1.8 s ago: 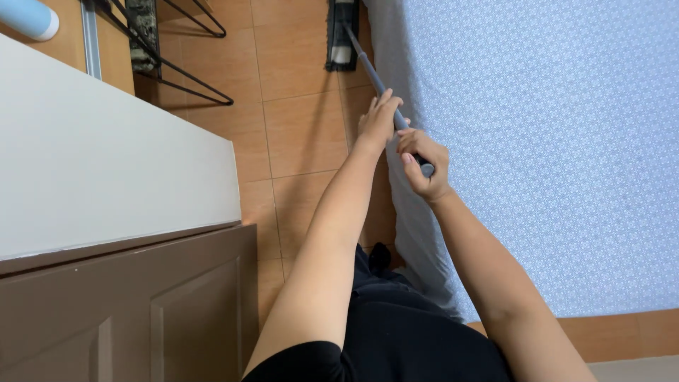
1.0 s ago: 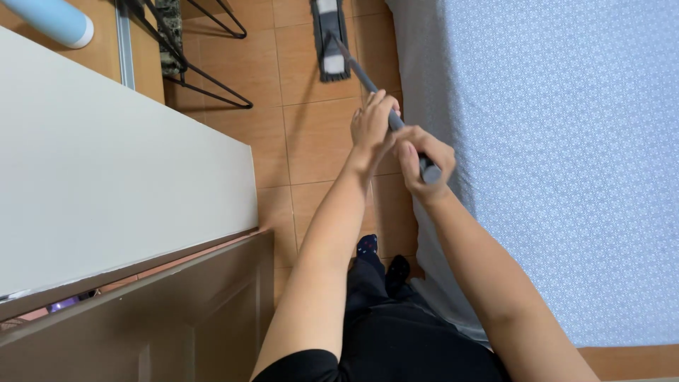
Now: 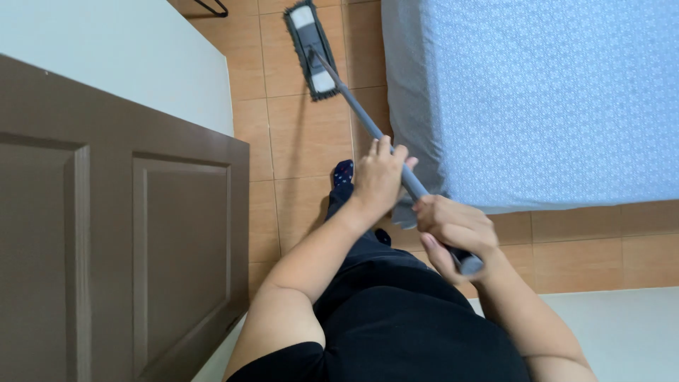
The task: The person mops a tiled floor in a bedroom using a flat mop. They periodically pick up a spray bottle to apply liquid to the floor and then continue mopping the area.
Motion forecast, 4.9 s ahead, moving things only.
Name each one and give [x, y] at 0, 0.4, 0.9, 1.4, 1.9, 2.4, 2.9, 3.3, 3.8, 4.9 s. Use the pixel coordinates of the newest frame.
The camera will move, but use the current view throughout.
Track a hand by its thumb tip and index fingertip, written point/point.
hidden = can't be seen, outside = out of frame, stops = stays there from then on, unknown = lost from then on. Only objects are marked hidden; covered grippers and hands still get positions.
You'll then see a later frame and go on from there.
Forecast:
grey flat mop: [354, 103] [374, 106] [344, 85] [261, 45] outside outside outside outside outside outside
left hand: [413, 158]/[400, 153] [436, 166]/[420, 162] [407, 142]/[384, 142] [327, 94]/[319, 97] [277, 23]/[266, 26] [241, 16]/[236, 21] outside [212, 21]/[222, 13] [223, 16]/[223, 14] outside
right hand: [425, 229]/[430, 240] [445, 232]/[449, 243] [383, 200]/[397, 206] [301, 145]/[314, 151] [228, 47]/[234, 52] [167, 33]/[171, 33] outside outside outside outside

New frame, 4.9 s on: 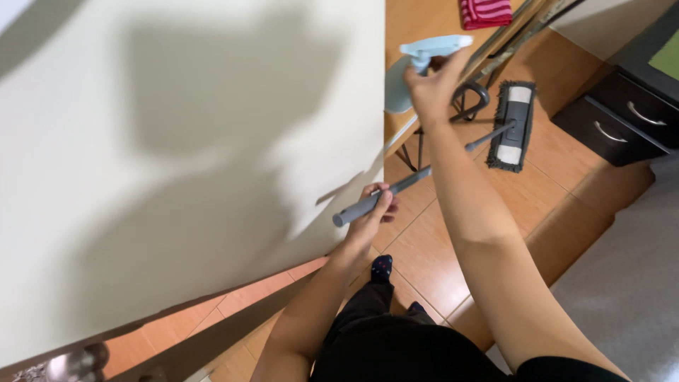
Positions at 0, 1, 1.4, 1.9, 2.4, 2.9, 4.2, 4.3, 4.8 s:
grey flat mop: [422, 173] [392, 67] [356, 58] [343, 94] [345, 105] [350, 110] [385, 114] stops
light blue spray bottle: [406, 76] [422, 76] [415, 160] [397, 190] [393, 189] [390, 185] [401, 211] [402, 213] [397, 211]
left hand: [387, 193]/[387, 188] [387, 102]/[379, 97] [309, 115]/[308, 111] [276, 187]/[277, 184] [286, 196]/[288, 190] [297, 198]/[296, 192] [359, 224]/[355, 205] [361, 224]/[356, 205] [364, 221]/[360, 201]
right hand: [409, 68]/[448, 35] [415, 47]/[451, 3] [414, 134]/[417, 120] [385, 159]/[400, 156] [384, 158]/[398, 148] [389, 152]/[397, 155] [408, 177]/[418, 177] [415, 178]/[418, 182] [396, 172]/[402, 174]

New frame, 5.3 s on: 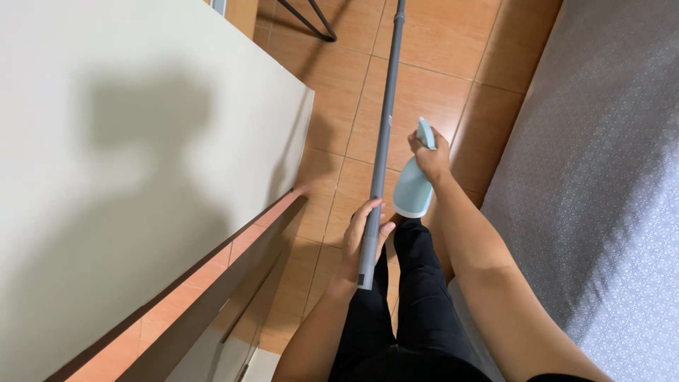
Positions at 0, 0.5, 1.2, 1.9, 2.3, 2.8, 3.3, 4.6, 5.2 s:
grey flat mop: [390, 90] [383, 60] [360, 12] [360, 2] [402, 66] [436, 204] [480, 303] [444, 45] [601, 151]
light blue spray bottle: [415, 183] [415, 161] [233, 4] [200, 7] stops
left hand: [391, 225]/[378, 201] [383, 199]/[363, 173] [326, 128]/[318, 126] [341, 116]/[333, 110] [436, 104]/[428, 89] [479, 225]/[453, 221] [505, 305]/[484, 309] [512, 69]/[502, 84] [650, 173]/[617, 186]
right hand: [407, 136]/[413, 132] [426, 114]/[432, 117] outside [287, 38]/outside [375, 181]/[394, 182] [445, 373]/outside outside [656, 158]/[622, 166] outside

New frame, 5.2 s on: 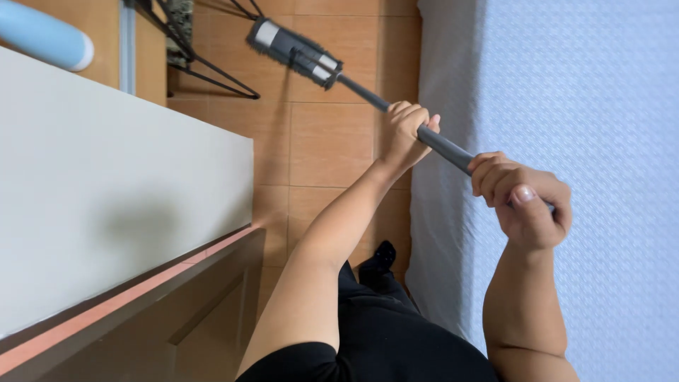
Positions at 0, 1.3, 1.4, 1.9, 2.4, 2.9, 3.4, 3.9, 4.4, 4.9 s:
grey flat mop: [366, 94] [285, 294] [288, 311] outside [421, 368] outside [280, 325] [381, 341] outside outside
left hand: [436, 117]/[419, 134] [340, 284]/[327, 290] [342, 297]/[329, 303] outside [449, 351]/[438, 355] [395, 366]/[382, 374] [324, 304]/[313, 312] [433, 327]/[412, 330] [405, 366]/[393, 371] outside
right hand: [517, 200]/[498, 213] outside outside outside outside outside outside outside outside outside

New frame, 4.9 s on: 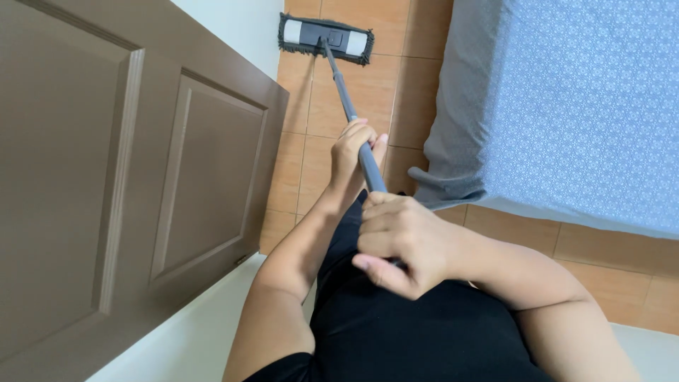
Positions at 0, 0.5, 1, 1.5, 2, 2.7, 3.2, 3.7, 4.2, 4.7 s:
grey flat mop: [343, 92] [344, 50] [375, 83] [275, 124] [282, 117] outside outside outside [345, 6] outside
left hand: [385, 137]/[371, 148] [392, 101]/[382, 98] [415, 140]/[402, 127] [330, 161]/[321, 161] [327, 167]/[315, 167] [337, 43]/[323, 46] outside [372, 8]/[358, 2] [400, 80]/[392, 83] outside
right hand: [362, 265]/[393, 260] [370, 166]/[377, 175] [350, 192]/[348, 206] [209, 284]/[225, 272] [225, 296]/[254, 281] [261, 71]/[277, 80] outside [339, 11]/[338, 21] [383, 141]/[391, 146] [368, 13]/[373, 16]

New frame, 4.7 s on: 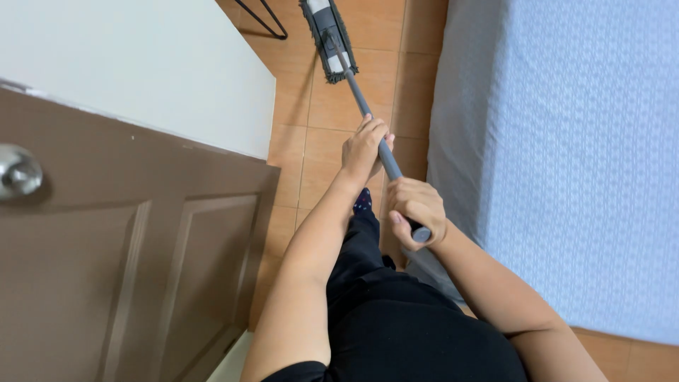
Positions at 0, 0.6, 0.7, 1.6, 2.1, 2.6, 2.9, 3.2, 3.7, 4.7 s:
grey flat mop: [356, 92] outside outside outside [321, 57] [305, 195] [295, 149] [294, 102] outside [338, 45]
left hand: [392, 134]/[387, 136] [356, 29]/[344, 20] [345, 28]/[331, 16] [306, 10]/[292, 13] [333, 133]/[325, 132] [291, 375]/[300, 360] [277, 282]/[281, 278] [257, 219]/[263, 221] [302, 58]/[294, 61] [398, 124]/[374, 104]
right hand: [394, 209]/[400, 216] [323, 45]/[326, 47] [299, 45]/[304, 46] [285, 34]/[267, 6] [333, 110]/[320, 102] [325, 271]/[313, 267] [311, 214]/[300, 209] [293, 169]/[294, 164] [312, 57]/[310, 45] [344, 135]/[350, 144]

